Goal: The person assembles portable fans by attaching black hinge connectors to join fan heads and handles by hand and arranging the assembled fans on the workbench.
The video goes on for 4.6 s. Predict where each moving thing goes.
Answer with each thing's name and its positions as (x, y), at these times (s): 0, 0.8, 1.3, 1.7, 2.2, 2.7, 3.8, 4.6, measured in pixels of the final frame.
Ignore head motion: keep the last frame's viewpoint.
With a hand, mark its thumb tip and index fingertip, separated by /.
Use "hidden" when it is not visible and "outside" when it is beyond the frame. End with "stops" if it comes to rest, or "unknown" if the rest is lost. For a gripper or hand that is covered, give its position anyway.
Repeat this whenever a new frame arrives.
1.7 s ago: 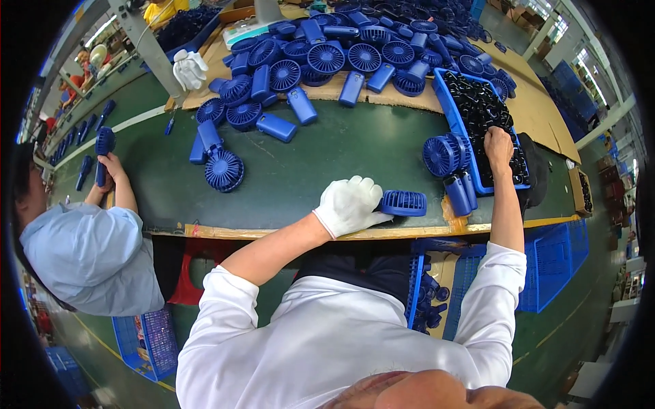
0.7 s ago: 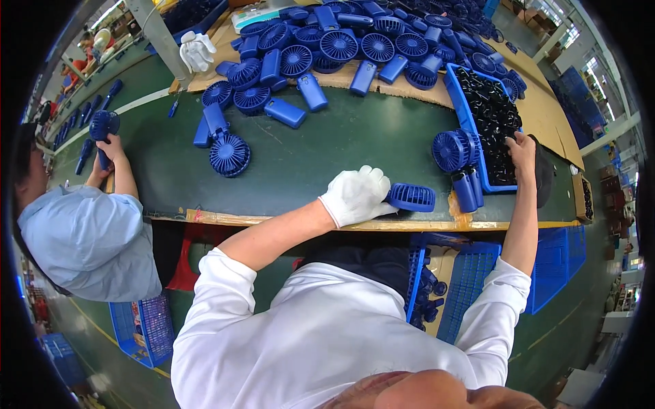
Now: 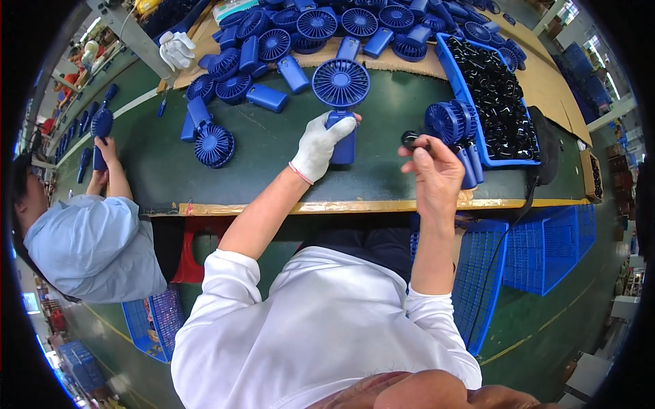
blue handheld fan: (341, 107) (374, 136) (381, 142) (424, 144) (431, 141) stops
blue handheld fan: (209, 134) (209, 134) (209, 134) (209, 134) (260, 151) (278, 154) (296, 128) (361, 155)
black hinge connector: (411, 140) (361, 150) (378, 152) hidden hidden hidden hidden hidden
black hinge connector: hidden hidden hidden hidden hidden hidden (400, 167) (350, 171)
left hand: (348, 115)/(354, 123) (376, 152)/(368, 154) (359, 125)/(379, 156) (316, 154)/(314, 135) (270, 190)/(270, 128) (283, 175)/(273, 140) (304, 143)/(310, 136) (367, 170)/(358, 175)
right hand: (415, 150)/(416, 137) (400, 132)/(370, 134) (362, 147)/(370, 142) (413, 153)/(425, 148) (481, 119)/(486, 120) (495, 131)/(503, 123) (400, 175)/(408, 162) (382, 161)/(361, 176)

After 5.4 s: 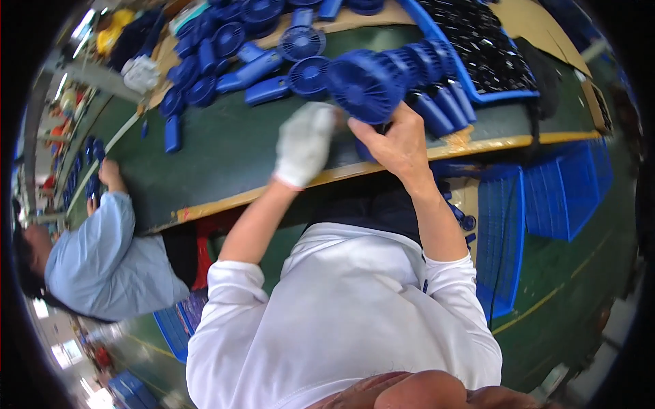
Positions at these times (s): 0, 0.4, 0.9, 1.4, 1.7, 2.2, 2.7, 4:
blue handheld fan: (368, 107) (406, 91) (382, 91) stops
blue handheld fan: (294, 82) (297, 82) (301, 119) (300, 123) (303, 122) (303, 122) (261, 110) (343, 129)
black hinge connector: (379, 127) (389, 117) (399, 106) stops
black hinge connector: hidden hidden hidden hidden hidden (494, 53) (407, 82) (346, 151)
left hand: (328, 111)/(328, 111) (299, 88)/(283, 85) (309, 135)/(284, 123) (310, 137)/(286, 127) (312, 138)/(288, 129) (309, 137)/(286, 130) (256, 108)/(273, 119) (341, 142)/(349, 146)
right hand: (356, 121)/(367, 113) (397, 100)/(411, 98) (473, 42)/(471, 39) (473, 52)/(472, 46) (469, 58)/(477, 58) (489, 47)/(487, 52) (409, 81)/(405, 79) (355, 126)/(326, 146)

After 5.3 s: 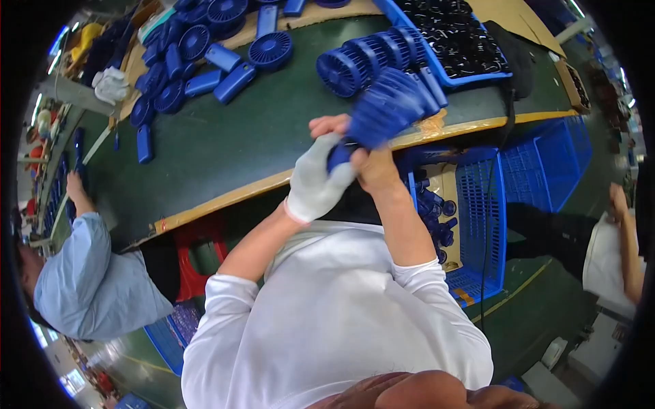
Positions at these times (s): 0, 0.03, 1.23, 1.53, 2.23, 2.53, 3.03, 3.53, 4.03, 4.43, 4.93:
blue handheld fan: (358, 72) (358, 72) (466, 189) hidden hidden hidden hidden hidden hidden hidden hidden
blue handheld fan: (346, 82) (346, 82) (446, 191) hidden hidden hidden hidden hidden hidden hidden hidden
blue handheld fan: (368, 128) (347, 120) (413, 210) hidden hidden hidden hidden hidden hidden hidden hidden
blue handheld fan: (258, 62) (258, 62) (246, 55) (262, 64) (290, 101) (298, 99) (303, 97) (281, 70) (263, 69) (257, 72) (281, 71)
black hinge connector: (351, 143) (339, 149) hidden hidden hidden hidden hidden hidden hidden hidden hidden
black hinge connector: hidden hidden hidden hidden hidden hidden (456, 36) (437, 27) (281, 56) (265, 79) (288, 80)
left hand: (348, 161)/(344, 141) (339, 161)/(342, 148) (246, 61)/(230, 68) (271, 77)/(246, 70) (299, 114)/(278, 102) (302, 115)/(284, 104) (311, 112)/(289, 104) (287, 70)/(281, 90) (249, 68)/(284, 85) (272, 72)/(281, 97) (267, 72)/(297, 99)
right hand: (353, 154)/(328, 133) (332, 156)/(317, 138) (410, 221)/(425, 215) (418, 238)/(428, 238) (427, 166)/(430, 166) (445, 58)/(452, 58) (452, 38)/(451, 34) (440, 33)/(435, 21) (282, 64)/(279, 60) (277, 88)/(275, 84) (298, 58)/(296, 97)

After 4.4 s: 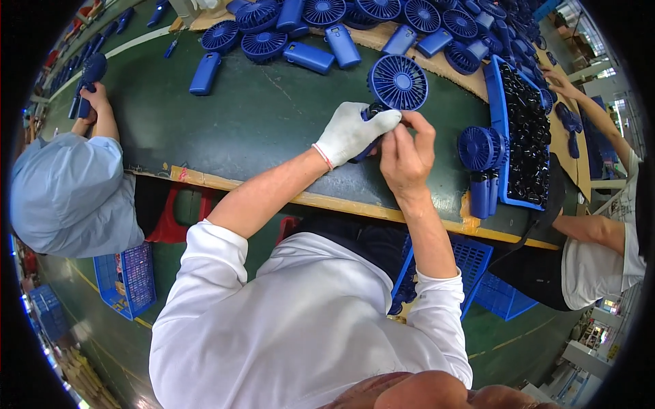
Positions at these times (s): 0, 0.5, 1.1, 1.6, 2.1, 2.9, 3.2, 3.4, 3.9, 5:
blue handheld fan: (385, 103) (404, 118) (408, 121) (457, 158) (459, 152) stops
blue handheld fan: hidden hidden hidden (340, 97) (336, 93) (381, 151) (381, 159) (366, 137) (366, 120) (381, 140)
black hinge connector: (387, 115) (401, 128) (402, 135) (434, 150) (461, 165) stops
black hinge connector: hidden hidden hidden hidden hidden (527, 163) (531, 167) (483, 166) (373, 145) (370, 150)
left hand: (397, 114)/(383, 135) (389, 107)/(394, 148) (388, 120)/(390, 136) (397, 164)/(398, 158) (313, 104)/(302, 86) (375, 170)/(361, 142) (377, 178)/(357, 154) (378, 156)/(348, 147) (350, 115)/(380, 135) (370, 135)/(375, 165)
right hand: (388, 129)/(391, 125) (421, 114)/(391, 142) (399, 130)/(402, 116) (448, 162)/(462, 168) (507, 169)/(511, 171) (519, 165)/(528, 158) (523, 172)/(523, 168) (483, 180)/(487, 171) (388, 168)/(400, 169) (388, 159)/(380, 154)

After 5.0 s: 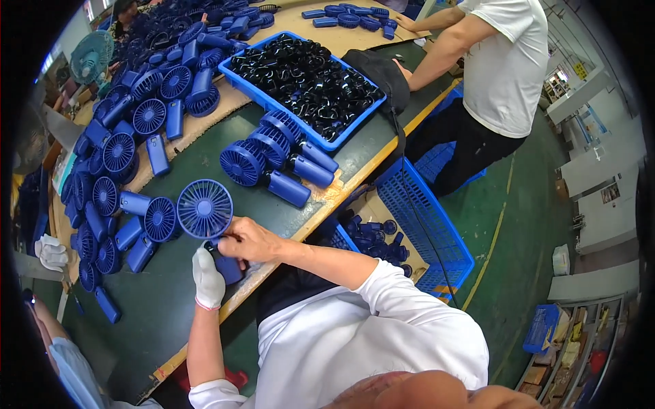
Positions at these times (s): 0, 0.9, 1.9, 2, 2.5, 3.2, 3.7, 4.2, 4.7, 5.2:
blue handheld fan: (214, 229) (226, 222) (264, 215) (262, 218) (258, 212) (252, 182) stops
blue handheld fan: (154, 233) (154, 233) (154, 233) (154, 233) (154, 233) (154, 233) (158, 229) (199, 249) stops
black hinge connector: (216, 244) (228, 242) (272, 215) (272, 216) hidden hidden (257, 189) stops
left hand: (198, 243)/(229, 249) (198, 236)/(232, 232) (263, 253)/(240, 230) (263, 255)/(239, 232) (262, 249)/(242, 232) (172, 231)/(148, 217) (161, 232)/(148, 235) (215, 251)/(191, 252) (214, 259)/(194, 253) (201, 253)/(184, 251)
right hand: (217, 247)/(217, 245) (225, 227)/(215, 241) (283, 220)/(224, 202) (290, 221)/(229, 204) (264, 218)/(238, 220) (258, 190)/(259, 187) (294, 120)/(304, 118) (324, 107)/(320, 108) (308, 113)/(308, 112) (299, 102)/(295, 88)

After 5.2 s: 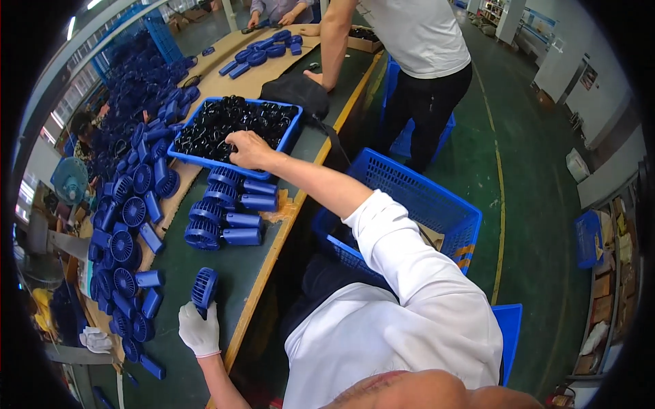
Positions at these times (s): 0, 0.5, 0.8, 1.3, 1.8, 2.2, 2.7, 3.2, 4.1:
blue handheld fan: (202, 303) (186, 299) (163, 324) (206, 317) (223, 307) (228, 278) (214, 273) (223, 258) hidden
blue handheld fan: (146, 317) (146, 317) (146, 317) (146, 317) (146, 317) (146, 317) (146, 317) (146, 317) (152, 329)
black hinge connector: hidden (205, 253) (211, 295) (224, 322) (235, 317) (235, 287) (223, 283) hidden hidden
left hand: (208, 305)/(194, 308) (191, 300)/(187, 311) (164, 323)/(171, 311) (214, 324)/(221, 313) (241, 308)/(241, 308) (216, 290)/(234, 283) (196, 285)/(222, 273) (181, 317)/(181, 310) (170, 317)/(154, 314)
right hand: (231, 155)/(224, 144) (210, 263)/(196, 250) (212, 302)/(204, 291) (231, 331)/(224, 325) (242, 305)/(245, 312) (225, 265)/(233, 288) (213, 290)/(205, 276) (237, 266)/(234, 248) (388, 265)/(393, 254)

